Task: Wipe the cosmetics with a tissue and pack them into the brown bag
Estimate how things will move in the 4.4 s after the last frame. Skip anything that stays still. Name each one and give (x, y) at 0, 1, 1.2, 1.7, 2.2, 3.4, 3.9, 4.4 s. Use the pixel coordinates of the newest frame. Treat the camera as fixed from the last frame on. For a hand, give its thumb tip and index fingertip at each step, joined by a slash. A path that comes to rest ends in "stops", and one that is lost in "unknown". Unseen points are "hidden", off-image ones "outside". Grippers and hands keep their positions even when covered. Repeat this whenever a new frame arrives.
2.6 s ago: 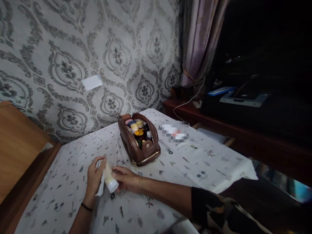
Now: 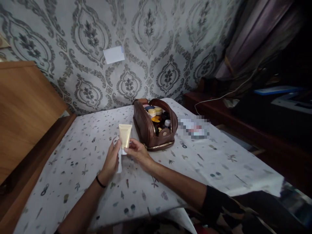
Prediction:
cream cosmetic tube with white cap: (125, 138) (147, 131) (161, 117) (161, 116) (157, 119) stops
right hand: (124, 149)/(125, 142) (151, 128)/(148, 123) (164, 112)/(167, 108) (166, 112)/(166, 105) (162, 115)/(161, 108) (161, 103)/(161, 99) (143, 93)/(148, 95) (154, 83)/(154, 93)

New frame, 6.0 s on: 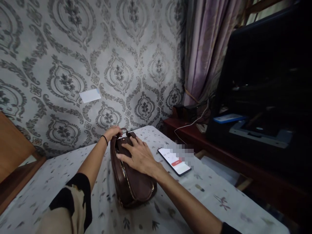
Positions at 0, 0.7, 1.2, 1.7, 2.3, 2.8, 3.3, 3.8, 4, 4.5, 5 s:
left hand: (125, 128)/(124, 128) (124, 127)/(122, 130) (127, 127)/(124, 131) (129, 133)/(127, 135) (119, 132)/(118, 134) (117, 131)/(118, 135) (114, 131)/(115, 135) (125, 133)/(124, 133) (130, 134)/(128, 135) (129, 131)/(126, 134) (134, 133)/(128, 137)
right hand: (117, 156)/(121, 145) (114, 162)/(119, 150) (114, 160)/(120, 149) (114, 159)/(120, 146) (120, 166)/(124, 149) (117, 175)/(119, 160) (116, 175)/(119, 160) (125, 169)/(127, 154) (128, 166)/(129, 153) stops

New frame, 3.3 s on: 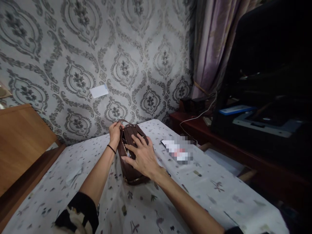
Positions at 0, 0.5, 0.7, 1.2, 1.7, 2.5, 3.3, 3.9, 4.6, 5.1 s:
left hand: (121, 122)/(122, 126) (130, 124)/(130, 124) (135, 125)/(133, 126) (134, 122)/(132, 125) (138, 124)/(133, 128) (123, 133)/(124, 131) (123, 129)/(123, 135) (138, 131)/(137, 132) (141, 132)/(136, 134) (123, 136)/(125, 135)
right hand: (122, 156)/(125, 145) (130, 152)/(131, 141) (132, 150)/(134, 140) (132, 151)/(133, 140) (132, 151)/(133, 140) (128, 160)/(126, 148) (128, 159)/(125, 149) (134, 158)/(136, 146) (134, 158)/(135, 146) (127, 165)/(126, 152)

